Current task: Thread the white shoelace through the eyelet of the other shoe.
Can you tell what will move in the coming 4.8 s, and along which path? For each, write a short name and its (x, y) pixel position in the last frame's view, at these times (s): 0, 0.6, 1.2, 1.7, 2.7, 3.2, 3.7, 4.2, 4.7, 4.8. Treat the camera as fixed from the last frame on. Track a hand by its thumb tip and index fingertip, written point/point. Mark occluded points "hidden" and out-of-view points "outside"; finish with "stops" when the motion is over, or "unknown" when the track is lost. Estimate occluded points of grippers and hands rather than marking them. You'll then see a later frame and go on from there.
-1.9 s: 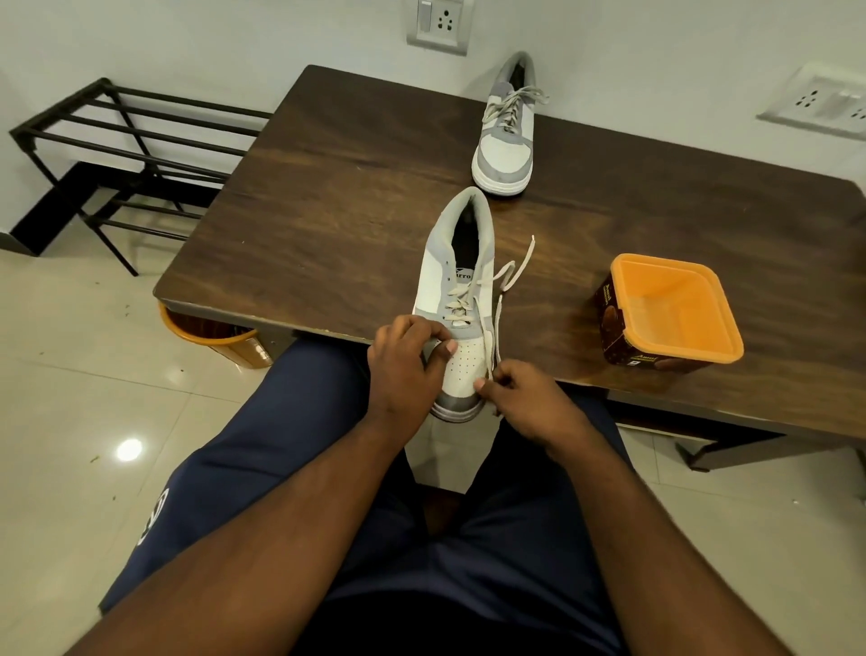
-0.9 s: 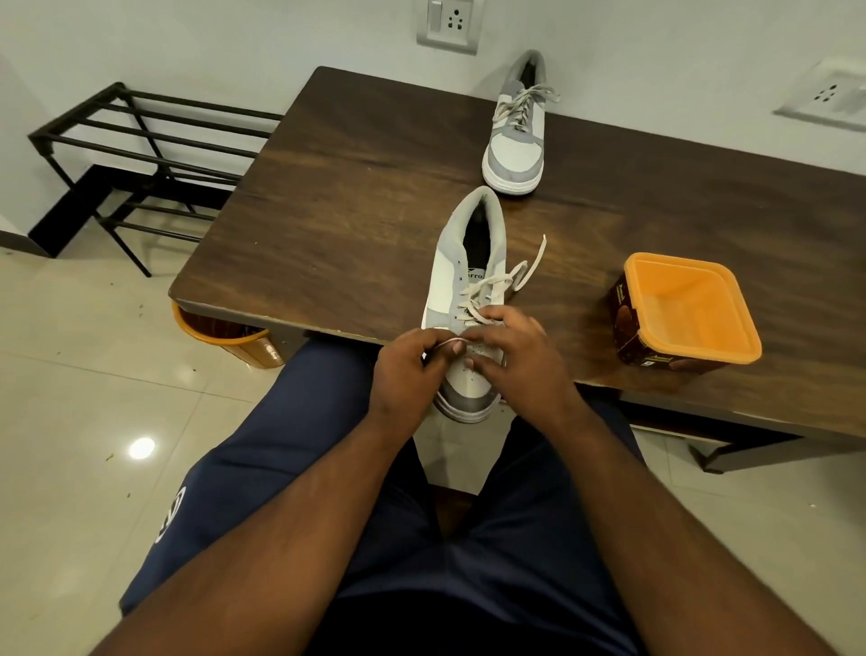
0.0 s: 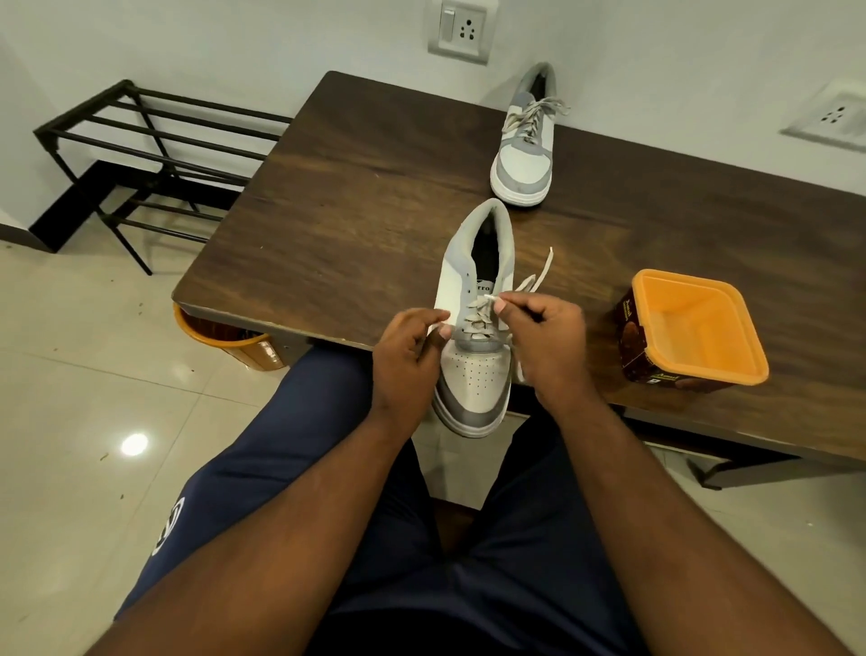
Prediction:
left hand: (444, 326)/(444, 315) (448, 323)/(448, 287) (449, 320)/(457, 292) (456, 295)/(464, 289) (415, 279)/(424, 277) (460, 301)/(459, 303) (481, 314)/(471, 275) (429, 282)/(433, 268) (410, 325)/(404, 316) (423, 320)/(423, 310)
right hand: (496, 303)/(492, 292) (483, 283)/(476, 287) (471, 290)/(464, 293) (482, 281)/(463, 312) (495, 295)/(489, 284) (492, 302)/(495, 297) (505, 319)/(502, 296) (498, 346)/(491, 350) (483, 357)/(485, 332) (483, 354)/(485, 334)

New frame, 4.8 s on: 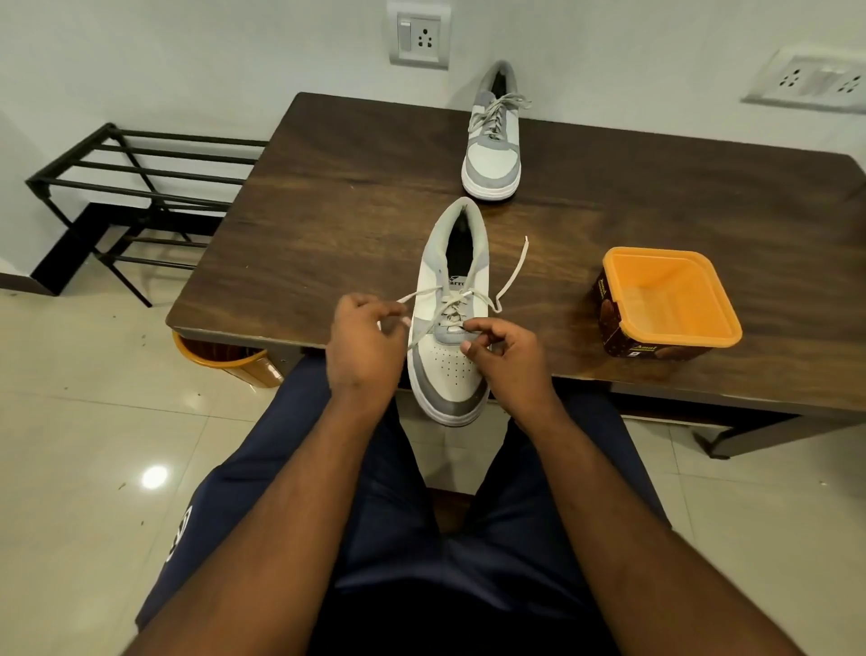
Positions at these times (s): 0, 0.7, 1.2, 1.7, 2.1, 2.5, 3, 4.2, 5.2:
white shoelace: (451, 302) (459, 296) (462, 304) (468, 304) (478, 290) (490, 269) (475, 285) (459, 308) (429, 317)
left hand: (402, 318)/(401, 308) (453, 260)/(458, 256) (460, 271)/(466, 278) (468, 267)/(468, 272) (470, 274)/(468, 267) (464, 284)/(456, 267) (473, 304)/(454, 264) (440, 315)/(469, 330) (409, 317)/(415, 314)
right hand: (463, 344)/(463, 325) (459, 273)/(475, 271) (461, 284)/(469, 276) (466, 288)/(465, 278) (492, 273)/(487, 271) (603, 169)/(598, 157) (511, 246)/(505, 243) (474, 280)/(467, 262) (435, 319)/(436, 308)

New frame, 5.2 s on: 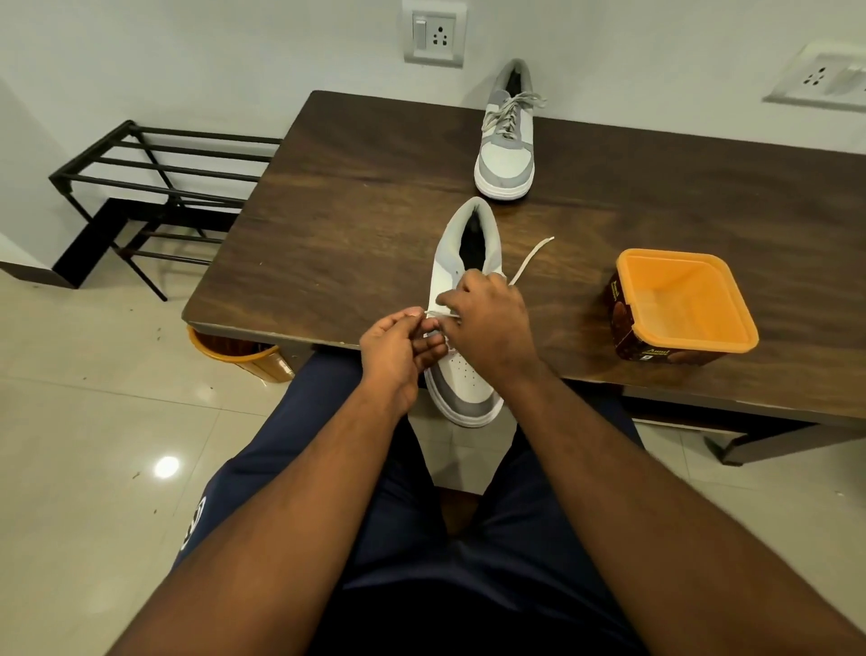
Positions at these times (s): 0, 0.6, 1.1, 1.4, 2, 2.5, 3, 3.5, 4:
white shoelace: (440, 315) (472, 299) (469, 299) (466, 302) (459, 300) (462, 297) (469, 296) stops
left hand: (420, 315)/(425, 312) (428, 283)/(429, 275) (441, 283)/(441, 267) (446, 284)/(446, 270) (447, 285)/(448, 270) (415, 272)/(420, 266) (419, 271)/(434, 249) (384, 274)/(383, 277) (458, 259)/(456, 276)
right hand: (445, 317)/(446, 307) (490, 260)/(490, 245) (471, 259)/(468, 257) (457, 264)/(450, 270) (450, 261)/(453, 293) (467, 255)/(480, 248) (506, 286)/(498, 275) (514, 279)/(510, 275) (485, 260)/(487, 269)

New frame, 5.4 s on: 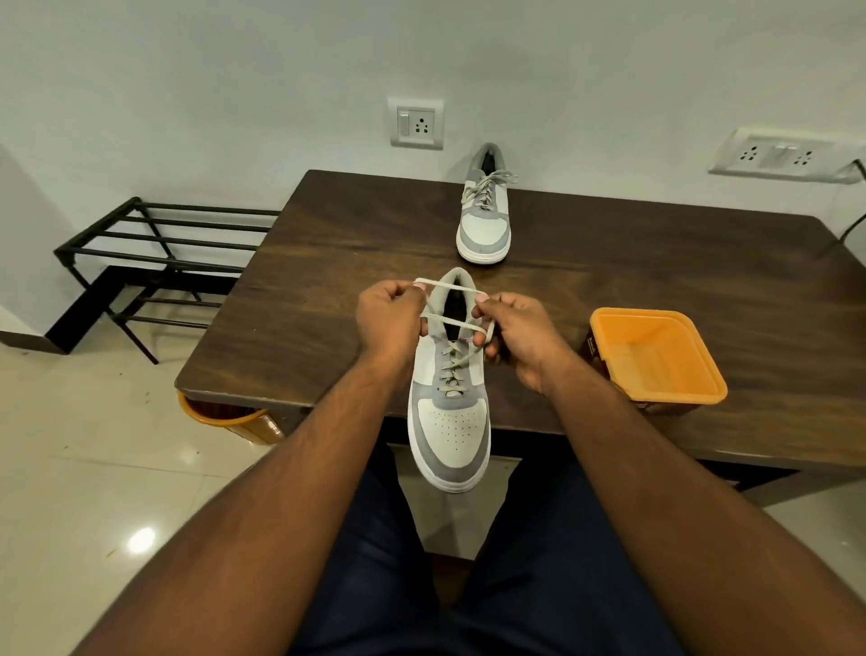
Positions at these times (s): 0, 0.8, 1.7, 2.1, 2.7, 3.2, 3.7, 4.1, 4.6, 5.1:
left hand: (418, 289)/(426, 294) (468, 341)/(462, 344) (439, 347)/(425, 328) (411, 341)/(406, 355) (436, 290)/(445, 289) (442, 326)/(450, 305) (439, 331)/(448, 310) (445, 321)/(448, 325) (430, 312)/(431, 304) (427, 353)/(423, 362)
right hand: (478, 297)/(475, 314) (475, 315)/(462, 314) (465, 344)/(464, 321) (496, 346)/(491, 353) (465, 279)/(462, 298) (464, 323)/(454, 302) (455, 345)/(448, 329) (457, 339)/(465, 337) (463, 341)/(467, 332) (488, 328)/(497, 322)

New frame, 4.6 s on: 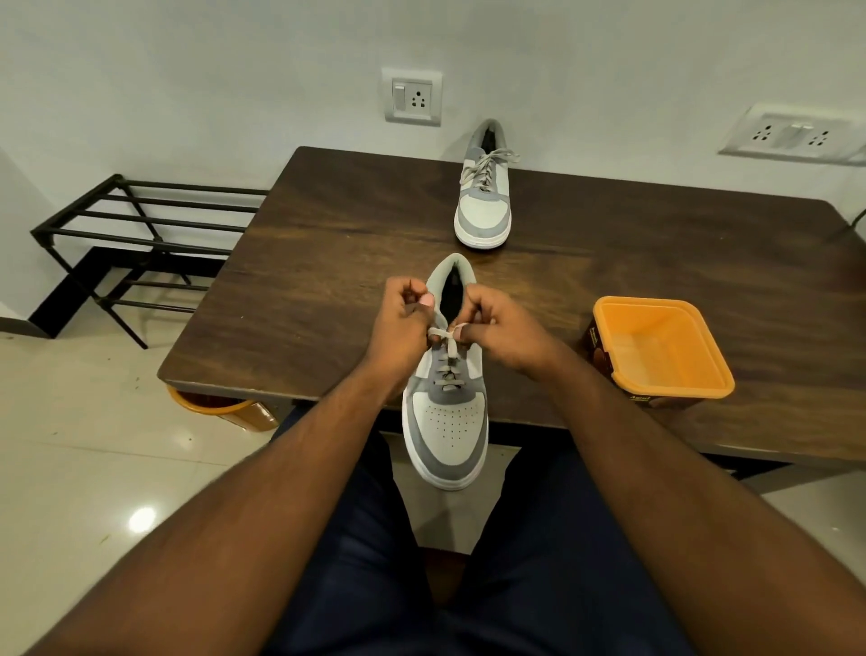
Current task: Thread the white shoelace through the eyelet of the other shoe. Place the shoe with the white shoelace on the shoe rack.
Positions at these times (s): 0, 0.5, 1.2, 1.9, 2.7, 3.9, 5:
white and grey sneaker: (447, 373) (447, 373) (447, 373) (422, 275) (431, 181) (437, 187) (437, 187)
white shoelace: (449, 345) (454, 337) (451, 346) (429, 251) (435, 161) stops
orange and brown plastic tub: (659, 350) (659, 350) (659, 350) (659, 350) hidden (671, 231) (630, 179)
left hand: (426, 301)/(427, 293) (422, 345)/(419, 353) (402, 356)/(396, 356) (411, 277)/(399, 254) (417, 181)/(412, 167) (569, 284)/(565, 244) (549, 186)/(545, 159)
right hand: (460, 332)/(465, 324) (487, 318)/(497, 312) (499, 342)/(510, 336) (432, 275)/(442, 262) (435, 184)/(437, 165) (650, 245)/(633, 241) (569, 182)/(565, 159)

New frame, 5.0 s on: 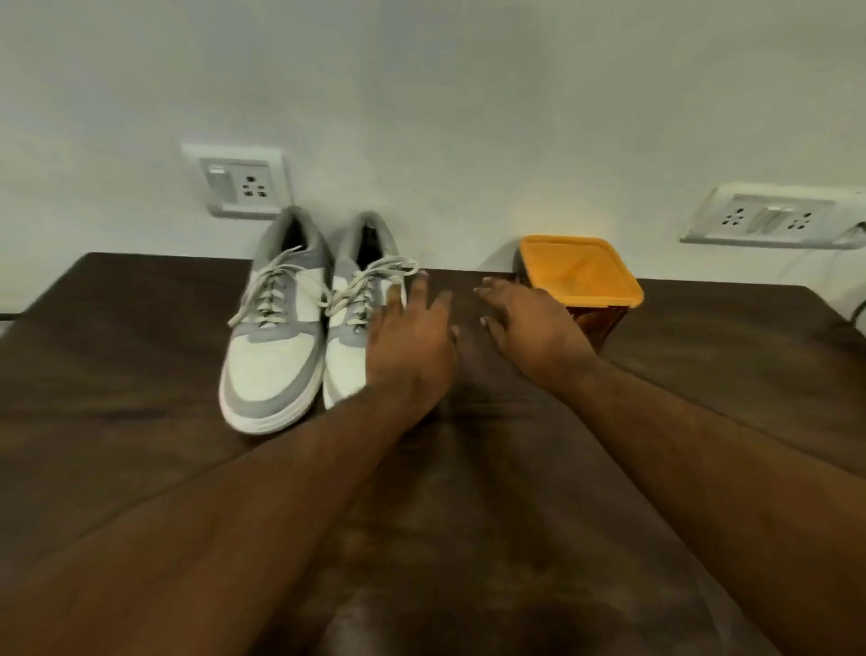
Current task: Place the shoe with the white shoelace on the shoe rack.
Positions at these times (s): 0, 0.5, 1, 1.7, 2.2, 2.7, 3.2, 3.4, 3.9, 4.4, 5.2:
white and grey sneaker: (277, 325) (264, 336) outside (117, 593) (193, 485) (291, 559) outside (332, 651) (355, 543) (75, 519) outside
white and grey sneaker: (361, 304) (369, 343) (362, 653) outside (236, 575) (105, 625) outside (192, 568) (203, 523) outside outside
white shoelace: (271, 288) (258, 314) outside (72, 590) (153, 462) (258, 516) outside (319, 606) (345, 520) (34, 416) outside
left hand: (454, 320)/(444, 277) (298, 406)/(257, 343) outside outside (76, 655)/(75, 551) outside outside outside outside unknown
right hand: (484, 314)/(475, 275) (350, 414)/(381, 359) outside outside (355, 623)/(320, 460) outside/(320, 648) outside outside outside outside outside

